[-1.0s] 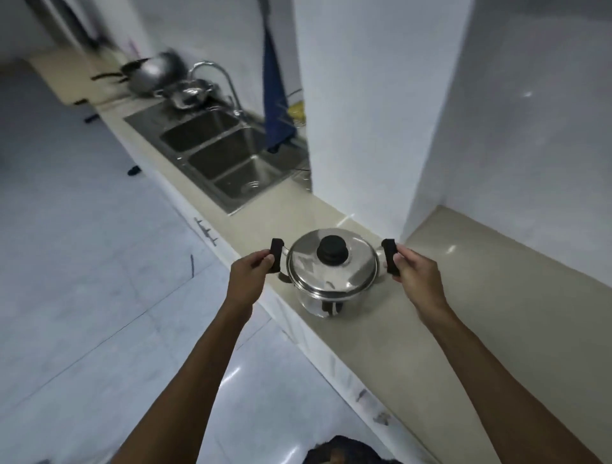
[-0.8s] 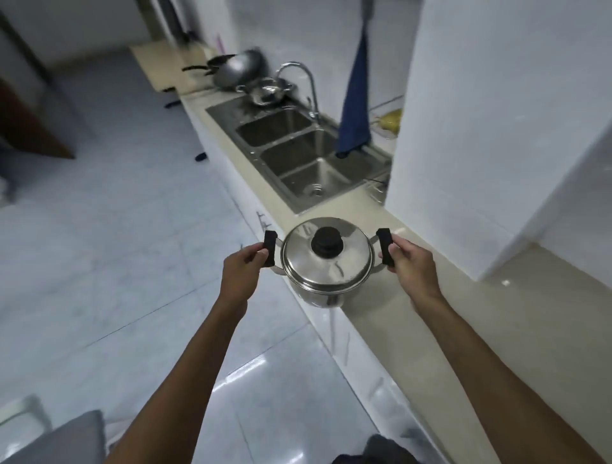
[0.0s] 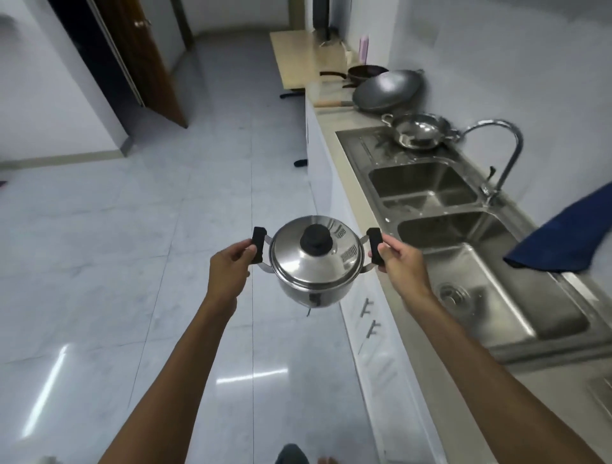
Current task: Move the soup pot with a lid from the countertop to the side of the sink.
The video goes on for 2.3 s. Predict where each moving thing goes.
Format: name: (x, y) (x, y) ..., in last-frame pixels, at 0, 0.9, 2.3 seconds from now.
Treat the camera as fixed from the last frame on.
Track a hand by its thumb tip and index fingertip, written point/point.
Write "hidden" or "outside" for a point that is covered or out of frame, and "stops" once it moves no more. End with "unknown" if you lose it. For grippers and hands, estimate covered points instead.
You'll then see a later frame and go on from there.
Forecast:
steel soup pot with lid and black handles: (317, 258) (348, 127) (363, 115)
left hand: (253, 248)/(254, 241) (320, 112)/(322, 114) (347, 103)/(351, 106)
right hand: (381, 246)/(380, 234) (381, 124)/(386, 123) (378, 126)/(386, 124)

